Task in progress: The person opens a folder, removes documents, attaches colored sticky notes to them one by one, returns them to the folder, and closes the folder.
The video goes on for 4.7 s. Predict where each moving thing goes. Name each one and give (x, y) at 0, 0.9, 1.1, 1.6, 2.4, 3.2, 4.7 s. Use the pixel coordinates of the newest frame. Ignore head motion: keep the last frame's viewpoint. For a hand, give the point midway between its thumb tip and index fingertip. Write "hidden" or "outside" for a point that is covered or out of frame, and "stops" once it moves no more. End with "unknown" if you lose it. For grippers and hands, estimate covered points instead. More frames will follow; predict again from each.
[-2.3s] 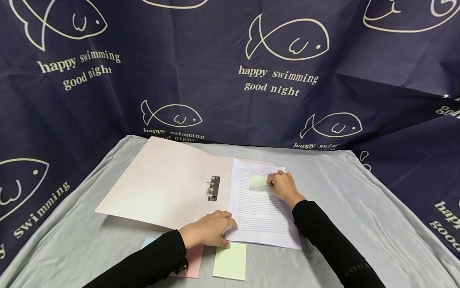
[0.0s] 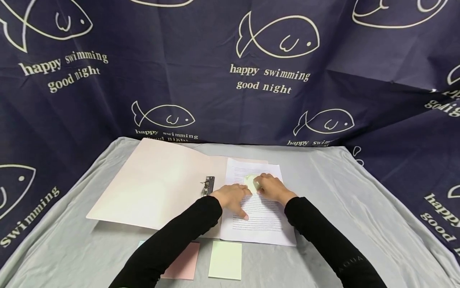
right hand: (254, 189) (247, 191) (247, 191) (264, 189) (257, 189) (244, 185) (278, 190)

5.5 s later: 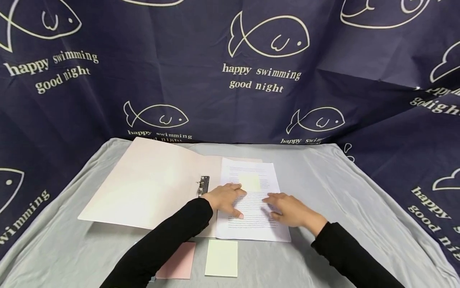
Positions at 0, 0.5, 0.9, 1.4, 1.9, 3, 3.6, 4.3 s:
pink sticky note pad: (178, 262) (178, 262) (178, 262) (178, 262) (180, 260) (184, 249) (212, 227) (227, 225)
left hand: (242, 207) (240, 207) (218, 214) (185, 260) (181, 266) (186, 254) (213, 231) (226, 231)
right hand: (265, 210) (220, 254) (212, 259) (215, 260) (225, 253) (234, 254) (235, 251) (231, 226)

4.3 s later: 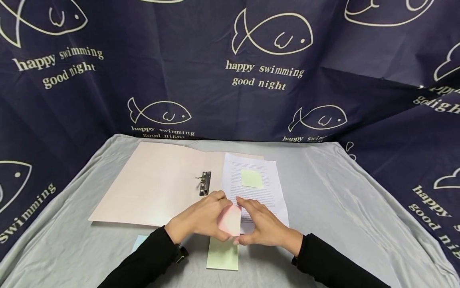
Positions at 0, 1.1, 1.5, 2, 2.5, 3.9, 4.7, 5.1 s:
pink sticky note: hidden hidden hidden hidden (237, 209) (248, 202) (250, 196) (253, 193)
left hand: (228, 225) (227, 212) (227, 211) (229, 212) (226, 211) (226, 202) stops
right hand: (233, 221) (238, 222) (238, 220) (233, 227) (244, 213) (253, 200) (259, 196) (263, 194)

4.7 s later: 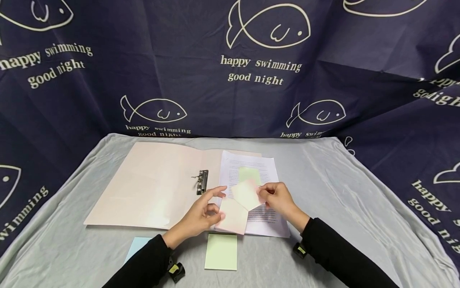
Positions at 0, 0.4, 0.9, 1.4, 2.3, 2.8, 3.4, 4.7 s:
pink sticky note pad: (232, 218) (230, 217) (223, 216) (207, 230) (191, 253) stops
pink sticky note: (247, 195) (251, 192) (255, 188) (250, 189) (248, 193) (248, 197) (247, 200) (244, 203)
left hand: (222, 203) (220, 204) (213, 204) (200, 219) (185, 251) (194, 242) (223, 223) unknown
right hand: (257, 195) (261, 192) (264, 188) (260, 191) (256, 199) (253, 208) (252, 214) (237, 205)

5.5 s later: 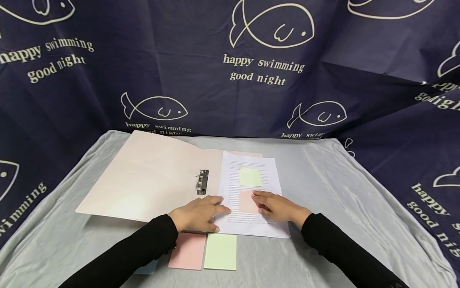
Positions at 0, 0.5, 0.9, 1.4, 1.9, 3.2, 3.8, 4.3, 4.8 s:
right hand: (254, 205) (258, 205) (248, 205) (240, 206) (244, 206) (249, 181) (240, 183) stops

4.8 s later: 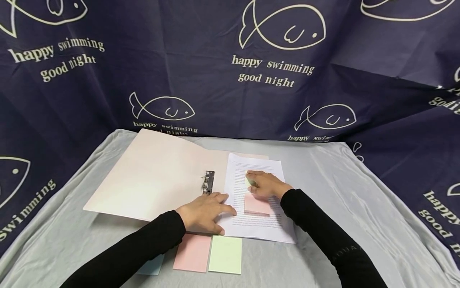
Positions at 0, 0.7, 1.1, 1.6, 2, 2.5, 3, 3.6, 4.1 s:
right hand: (246, 183) (262, 183) (259, 183) (244, 182) (242, 183) (243, 193) (247, 192) (288, 198) (292, 201)

